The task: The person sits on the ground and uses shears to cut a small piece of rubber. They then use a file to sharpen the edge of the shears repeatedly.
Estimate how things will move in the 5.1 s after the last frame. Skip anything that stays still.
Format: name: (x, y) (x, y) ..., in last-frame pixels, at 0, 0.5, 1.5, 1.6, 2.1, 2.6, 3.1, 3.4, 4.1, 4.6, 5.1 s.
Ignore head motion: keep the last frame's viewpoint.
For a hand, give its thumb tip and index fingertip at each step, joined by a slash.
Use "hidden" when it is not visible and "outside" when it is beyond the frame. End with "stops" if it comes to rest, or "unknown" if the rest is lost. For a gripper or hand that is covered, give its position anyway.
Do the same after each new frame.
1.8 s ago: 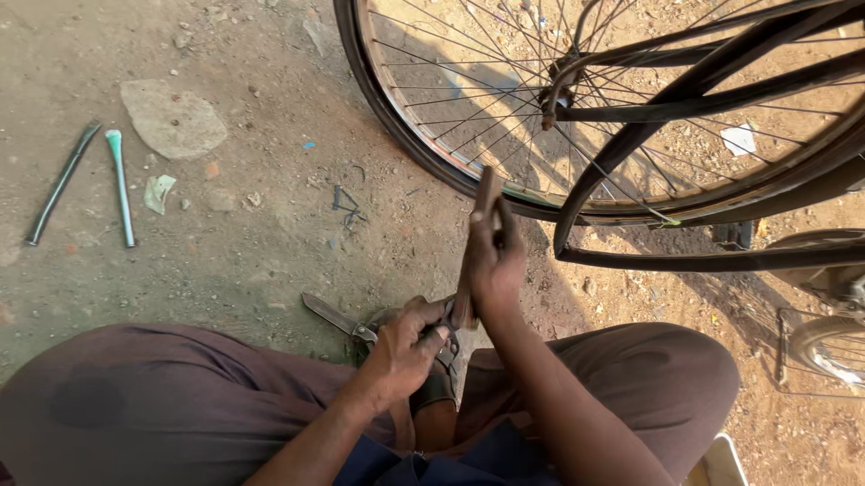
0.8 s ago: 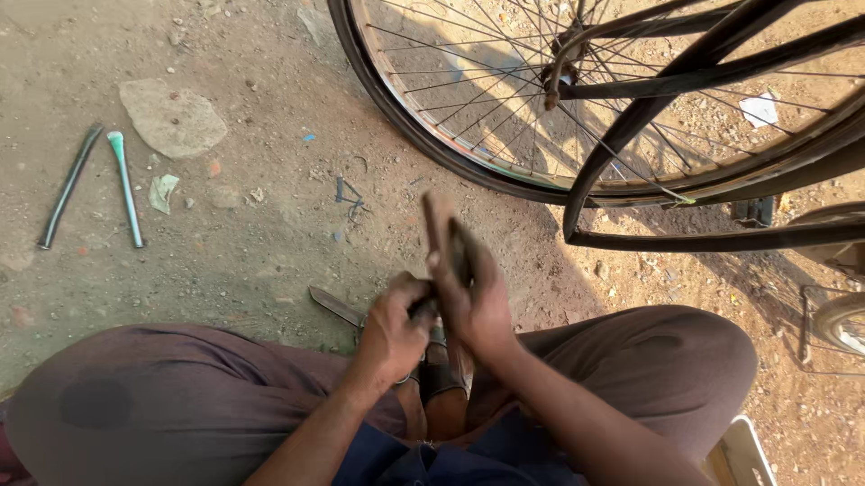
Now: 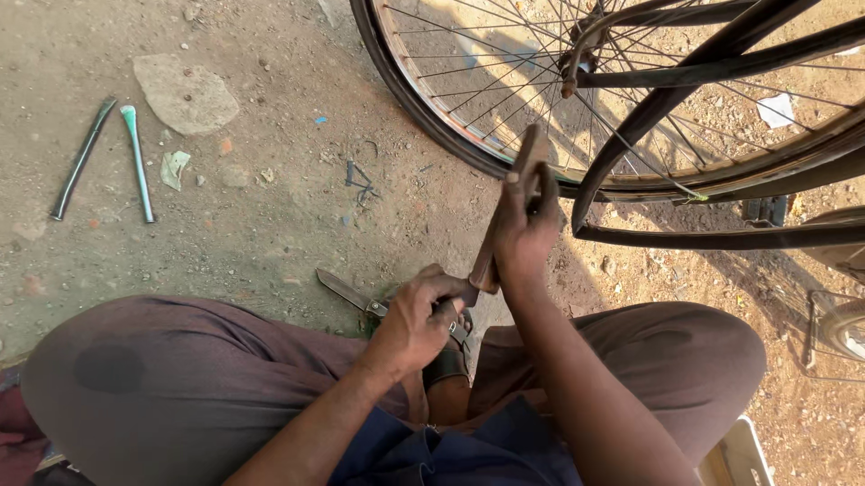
long flat brown file: (507, 209) (457, 290) (501, 219) (442, 314) (473, 240) (480, 230) (432, 317) (438, 300) (447, 286) (474, 249) (504, 216)
small black rubber patch: (464, 293) (416, 246) (449, 268) (392, 245) (442, 301) (437, 254) (401, 221) (395, 227) (414, 237) (451, 283) (443, 262)
left hand: (444, 290)/(454, 284) (426, 272)/(432, 251) (433, 284)/(441, 260) (418, 272)/(423, 254) (437, 286)/(444, 276) (422, 273)/(428, 264) (419, 267)/(429, 250) (414, 262)/(420, 250) (426, 266)/(432, 249) (445, 289)/(458, 267) (429, 279)/(440, 254)
right hand: (499, 202)/(530, 185) (461, 246)/(487, 205) (503, 207)/(539, 186) (436, 267)/(461, 214) (471, 214)/(499, 183) (479, 204)/(511, 180) (408, 289)/(428, 228) (425, 267)/(449, 212) (442, 259)/(469, 210) (472, 217)/(500, 185) (502, 204)/(538, 184)

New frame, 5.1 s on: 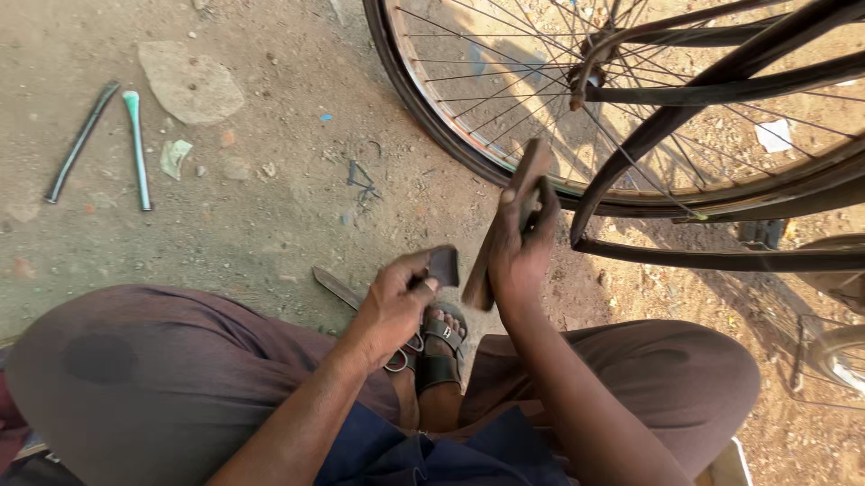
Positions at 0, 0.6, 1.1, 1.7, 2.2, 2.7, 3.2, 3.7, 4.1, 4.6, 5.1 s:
long flat brown file: (506, 224) (483, 245) (489, 235) (489, 228) (481, 258) (433, 297) (508, 210) (443, 289) (434, 308) (459, 281) (447, 292)
small black rubber patch: (442, 266) (456, 289) (427, 255) (456, 286) (422, 246) (408, 270) (452, 280) (405, 238) (389, 254) (397, 247) (399, 237)
left hand: (427, 282)/(439, 259) (441, 288)/(443, 287) (421, 272)/(426, 270) (438, 283)/(443, 277) (418, 270)/(430, 271) (424, 270)/(434, 260) (431, 285)/(442, 273) (414, 267)/(422, 249) (417, 270)/(431, 240) (408, 255)/(413, 248) (411, 269)/(424, 258)
right hand: (505, 212)/(541, 194) (485, 218)/(510, 198) (484, 214)/(519, 189) (488, 211)/(518, 196) (473, 234)/(507, 201) (427, 272)/(451, 217) (504, 194)/(538, 178) (450, 244)/(478, 207) (432, 257)/(462, 207) (457, 254)/(484, 220) (444, 262)/(470, 217)

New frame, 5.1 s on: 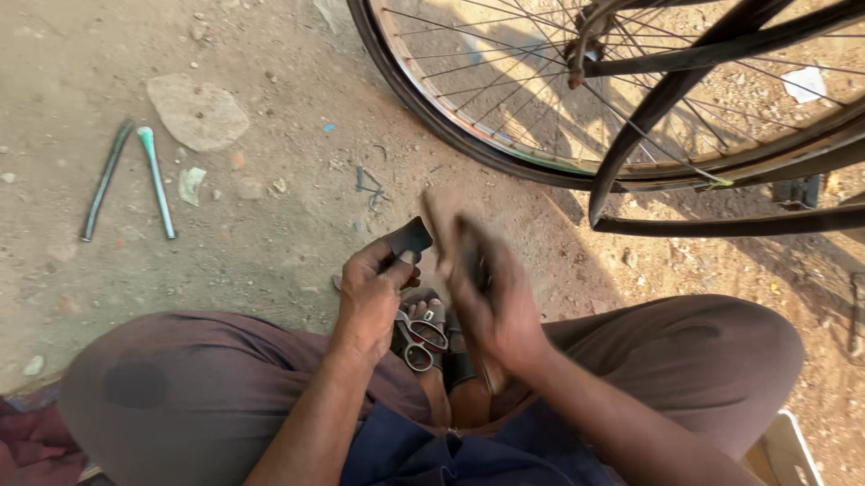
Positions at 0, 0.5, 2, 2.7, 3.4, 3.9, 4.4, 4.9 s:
long flat brown file: (462, 289) (466, 269) (489, 229) (463, 268) (449, 300) (510, 195) (463, 269) (464, 321)
small black rubber patch: (409, 239) (441, 272) (464, 283) (443, 274) (409, 259) (461, 275) (409, 235) (409, 233)
left hand: (425, 269)/(438, 257) (442, 276)/(454, 269) (452, 285)/(467, 256) (449, 278)/(460, 267) (436, 271)/(446, 265) (446, 277)/(458, 261) (425, 257)/(434, 245) (414, 257)/(418, 243)
right hand: (455, 259)/(478, 211) (457, 236)/(483, 193) (487, 197)/(515, 166) (455, 235)/(483, 188) (436, 279)/(454, 223) (500, 180)/(539, 152) (455, 233)/(486, 188) (447, 288)/(469, 230)

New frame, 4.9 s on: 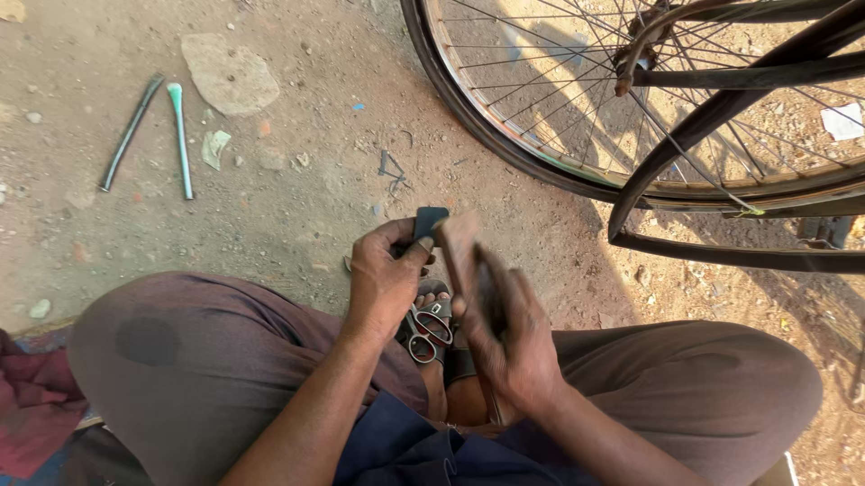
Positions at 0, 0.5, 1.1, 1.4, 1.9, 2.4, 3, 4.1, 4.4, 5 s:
long flat brown file: (477, 319) (488, 268) (491, 266) (550, 199) (470, 306) (526, 220) (468, 307) (479, 277) (515, 233) (532, 211)
small black rubber patch: (430, 223) (464, 272) (439, 223) (480, 257) (422, 223) (490, 281) (423, 217) (439, 221) (454, 232) (491, 269)
left hand: (432, 248)/(437, 235) (467, 267)/(471, 260) (446, 249)/(458, 233) (461, 265)/(470, 249) (450, 255)/(464, 239) (474, 280)/(490, 260) (440, 256)/(452, 248) (451, 254)/(462, 251) (454, 258)/(464, 257) (475, 273)/(483, 266)
right hand: (465, 283)/(493, 228) (487, 235)/(517, 192) (484, 238)/(521, 189) (540, 184)/(576, 156) (470, 260)/(498, 207) (530, 196)/(562, 167) (468, 262)/(496, 212) (483, 252)/(517, 204) (511, 213)/(553, 179) (537, 187)/(564, 172)

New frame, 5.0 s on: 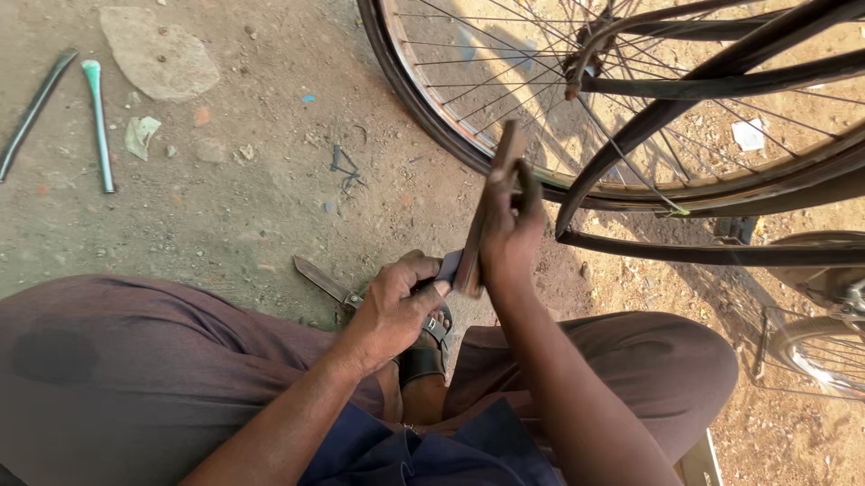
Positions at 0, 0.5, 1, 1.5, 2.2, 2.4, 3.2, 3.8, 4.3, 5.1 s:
long flat brown file: (488, 209) (486, 220) (431, 304) (501, 208) (460, 254) (443, 290) (423, 317) (508, 213) (430, 299) (431, 306)
small black rubber patch: (449, 267) (419, 238) (392, 239) (450, 284) (436, 280) (405, 235) (390, 217) (442, 265) (387, 230) (392, 254)
left hand: (433, 271)/(441, 264) (416, 257)/(431, 243) (422, 256)/(430, 248) (432, 282)/(442, 265) (430, 276)/(441, 256) (411, 269)/(425, 255) (406, 259)/(417, 252) (425, 273)/(434, 264) (403, 263)/(416, 254) (419, 273)/(434, 249)
right hand: (494, 186)/(518, 172) (486, 200)/(515, 175) (435, 242)/(463, 200) (504, 187)/(535, 170) (468, 225)/(491, 191) (454, 241)/(480, 204) (422, 263)/(452, 218) (521, 188)/(552, 180) (433, 253)/(463, 211) (422, 276)/(448, 226)

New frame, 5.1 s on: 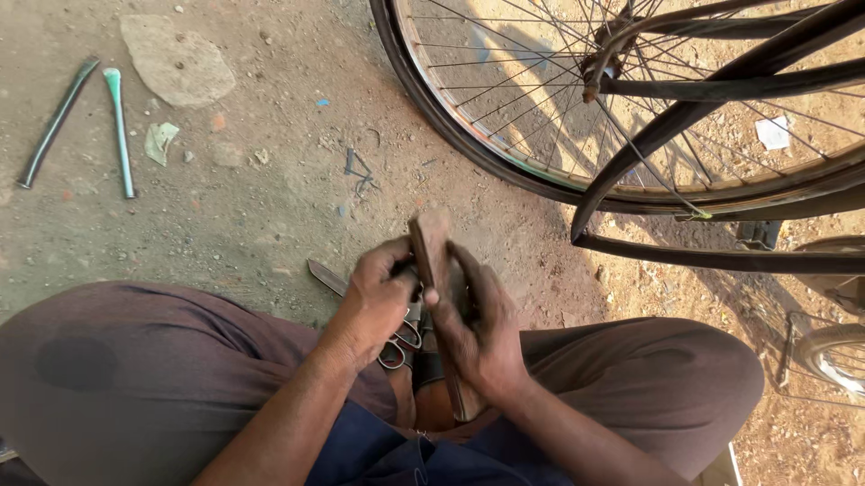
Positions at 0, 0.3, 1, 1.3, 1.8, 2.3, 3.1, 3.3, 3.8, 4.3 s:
long flat brown file: (445, 313) (456, 287) (494, 239) (524, 208) (464, 283) (463, 282) (492, 262) (465, 317) (459, 281) (520, 217)
small black rubber patch: (406, 259) (420, 246) (435, 250) (463, 285) (433, 249) (439, 279) (410, 242) (415, 241) (440, 281) (463, 274)
left hand: (432, 279)/(447, 254) (428, 277)/(442, 255) (430, 273)/(435, 259) (445, 289)/(453, 265) (435, 275)/(445, 252) (445, 285)/(460, 269) (418, 245)/(417, 247) (413, 257)/(421, 243) (445, 281)/(456, 269) (447, 282)/(467, 247)
right hand: (436, 283)/(462, 232) (469, 248)/(499, 207) (491, 228)/(521, 195) (522, 197)/(553, 178) (480, 245)/(508, 207) (467, 250)/(493, 209) (491, 238)/(521, 206) (458, 282)/(489, 230) (461, 243)/(493, 208) (521, 195)/(557, 174)

